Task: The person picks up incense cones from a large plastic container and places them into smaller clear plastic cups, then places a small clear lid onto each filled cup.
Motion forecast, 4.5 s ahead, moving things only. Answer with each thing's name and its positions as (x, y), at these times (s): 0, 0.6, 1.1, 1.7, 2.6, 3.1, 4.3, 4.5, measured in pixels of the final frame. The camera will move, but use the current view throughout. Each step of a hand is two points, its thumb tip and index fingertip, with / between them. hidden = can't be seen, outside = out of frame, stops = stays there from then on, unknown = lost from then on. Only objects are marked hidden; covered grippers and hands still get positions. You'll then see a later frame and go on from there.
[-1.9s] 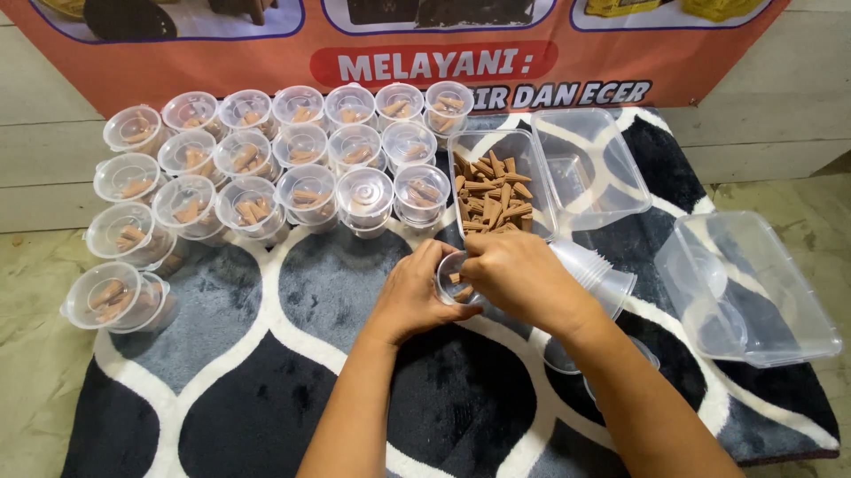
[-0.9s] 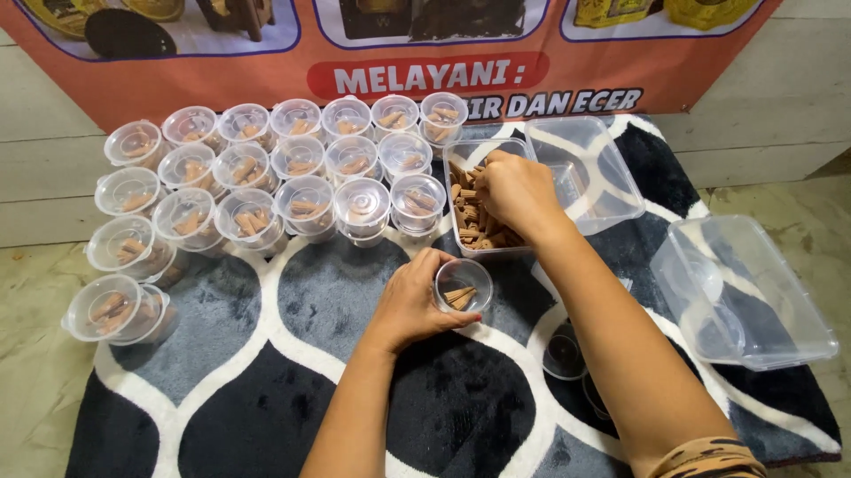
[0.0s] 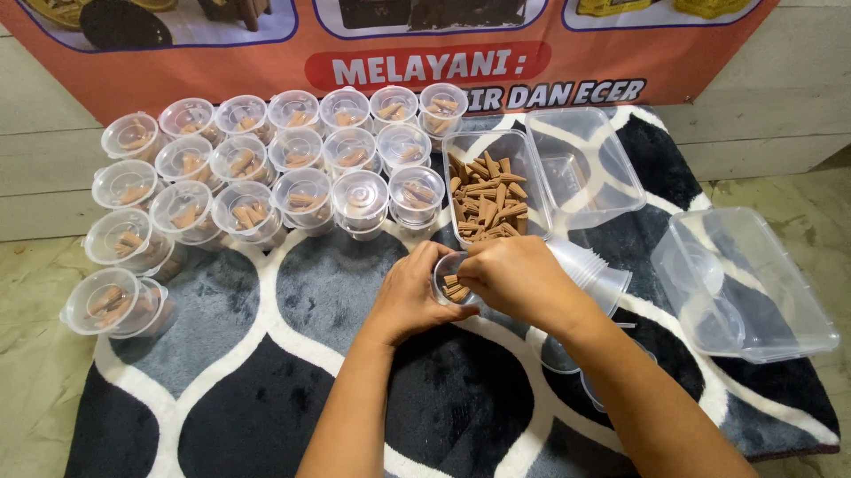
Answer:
small clear plastic cup: (457, 280) (456, 281) (461, 283) (462, 281) (454, 279) (460, 281) (462, 291) (467, 296)
left hand: (476, 316)/(453, 260) (476, 317)/(455, 261) (477, 316)/(453, 260) (476, 317)/(453, 260) (467, 319)/(457, 261) (477, 317)/(454, 259) (480, 330)/(463, 268) (480, 337)/(469, 276)
right hand: (470, 278)/(483, 287) (460, 284)/(472, 286) (500, 207)/(510, 221) (489, 209)/(494, 218) (458, 284)/(465, 296) (510, 194)/(521, 208) (472, 275)/(476, 288) (476, 282)/(479, 300)

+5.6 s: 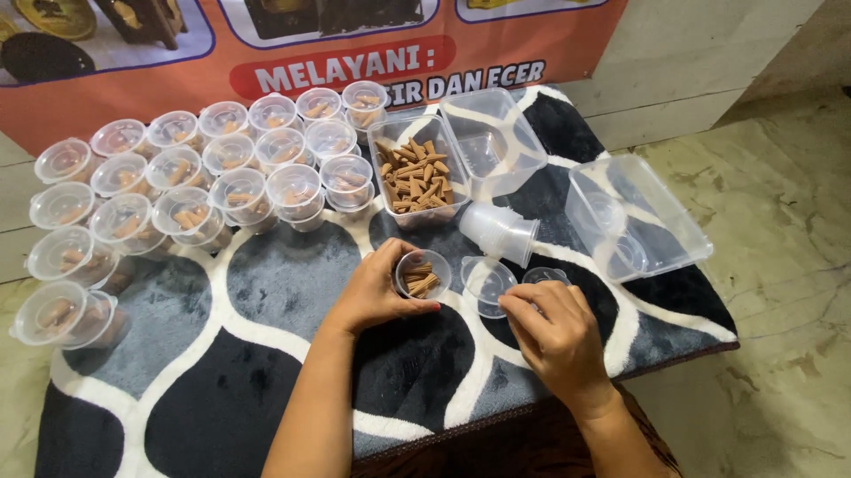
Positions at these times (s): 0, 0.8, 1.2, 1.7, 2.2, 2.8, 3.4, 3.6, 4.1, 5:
small clear round lid: (488, 279) (421, 275) (420, 275) (421, 274) (421, 275) (428, 275) (427, 276) (427, 279) (430, 276) (409, 269)
left hand: (436, 308)/(420, 263) (433, 312)/(418, 257) (433, 314)/(419, 259) (430, 314)/(421, 258) (430, 310)/(422, 257) (424, 305)/(429, 253) (419, 305)/(426, 248) (420, 315)/(429, 256) (423, 305)/(426, 248) (429, 305)/(424, 248)
right hand: (507, 304)/(503, 300) (444, 292)/(436, 298) (439, 294)/(429, 298) (412, 304)/(433, 300) (415, 300)/(427, 274) (431, 301)/(418, 279) (435, 307)/(397, 258) (437, 311)/(390, 263) (435, 307)/(397, 258) (416, 283)/(406, 244)

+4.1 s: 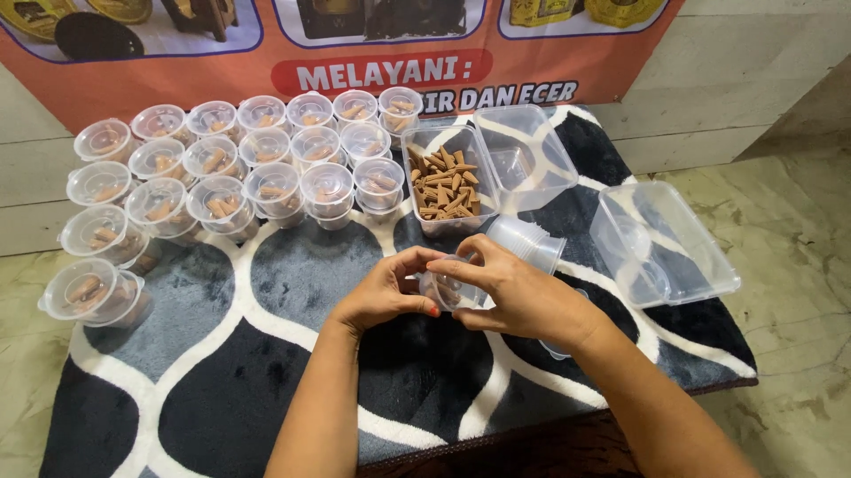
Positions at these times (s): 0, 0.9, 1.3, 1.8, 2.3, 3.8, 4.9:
small clear plastic cup: (448, 287) (432, 279) (439, 277) (436, 277) (438, 272) (442, 268) (450, 276)
small clear round lid: (456, 285) (435, 276) (441, 275) (442, 275) (444, 269) (449, 267) (453, 274)
left hand: (446, 313)/(451, 257) (452, 314)/(450, 257) (445, 305)/(444, 254) (440, 304)/(440, 260) (450, 299)/(443, 250) (444, 288)/(439, 244) (448, 305)/(446, 246)
right hand: (460, 316)/(427, 264) (443, 291)/(434, 251) (435, 275)/(440, 253) (430, 251)/(456, 262) (431, 265)/(449, 247) (427, 278)/(442, 238) (464, 307)/(451, 212)

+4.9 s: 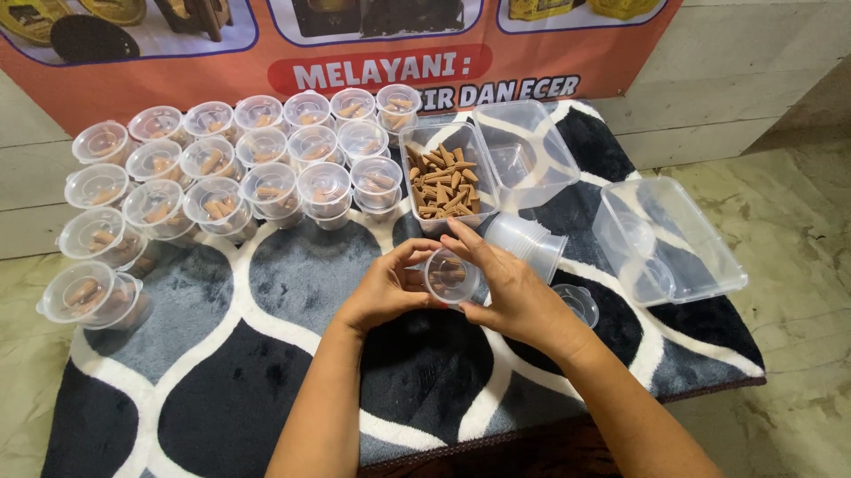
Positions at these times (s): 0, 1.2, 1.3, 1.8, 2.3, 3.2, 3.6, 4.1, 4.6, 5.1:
small clear plastic cup: (449, 276) (433, 271) (432, 270) (437, 273) (440, 279) (439, 279) (436, 274) (436, 284) (409, 272) (206, 287)
small clear round lid: (452, 275) (434, 268) (432, 268) (437, 271) (441, 278) (439, 277) (437, 268) (436, 280) (412, 266) (205, 280)
left hand: (447, 306)/(445, 246) (422, 238)/(436, 243) (423, 238)/(436, 245) (424, 240)/(439, 249) (432, 249)/(441, 256) (423, 244)/(430, 260) (423, 244)/(427, 264) (422, 256)/(424, 270) (392, 238)/(392, 258) (180, 283)/(187, 300)
right hand: (463, 308)/(448, 211) (438, 298)/(449, 244) (439, 299)/(450, 246) (450, 284)/(449, 253) (456, 276)/(453, 268) (458, 263)/(453, 273) (449, 302)/(422, 289) (439, 298)/(423, 288) (439, 302)/(427, 276) (442, 301)/(435, 304)

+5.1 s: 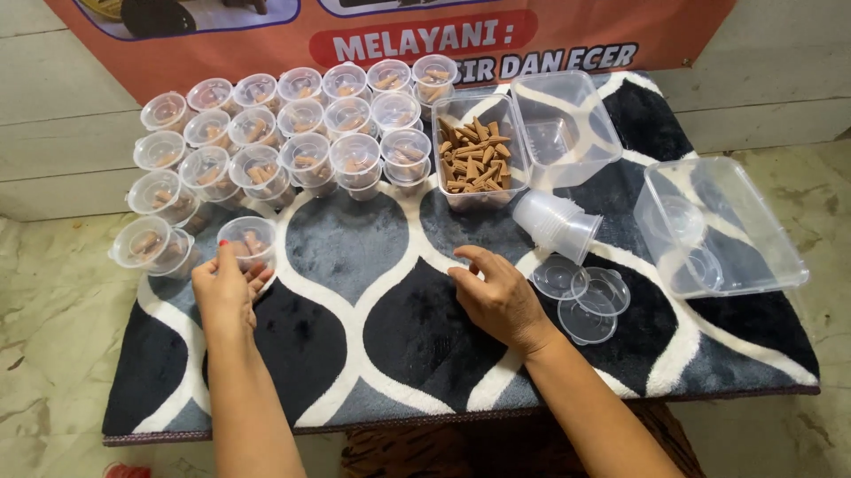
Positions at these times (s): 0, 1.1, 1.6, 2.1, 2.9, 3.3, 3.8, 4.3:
small clear plastic cup: (247, 247) (217, 227) stops
small clear round lid: (246, 240) (214, 222) stops
small clear plastic cup: hidden hidden (576, 236) (592, 242) (509, 242) (469, 235) stops
left hand: (225, 241)/(231, 258) (292, 218)/(277, 229) (483, 227)/(473, 222) (477, 229)/(469, 225) (514, 278)/(478, 214) (479, 266)/(457, 215) stops
right hand: (459, 274)/(452, 277) (547, 266)/(549, 253) (581, 259)/(583, 255) (591, 262)/(593, 265) (532, 273)/(525, 263) (508, 184)/(495, 189) (507, 145)/(512, 147) (503, 143)/(518, 146)

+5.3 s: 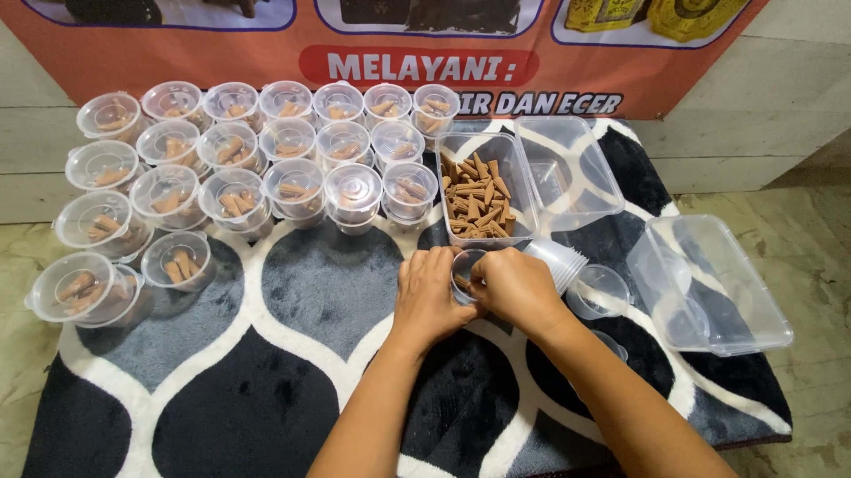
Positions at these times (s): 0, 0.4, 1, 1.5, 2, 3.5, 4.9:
left hand: (472, 311)/(460, 262) (492, 312)/(464, 262) (493, 312)/(462, 261) (495, 311)/(462, 260) (485, 311)/(458, 267) (493, 311)/(457, 266) (482, 306)/(456, 268)
right hand: (477, 289)/(476, 288) (524, 189)/(509, 199) (505, 200)/(492, 209) (498, 200)/(489, 203) (489, 284)/(485, 289) (469, 213)/(466, 217) (485, 285)/(486, 293)

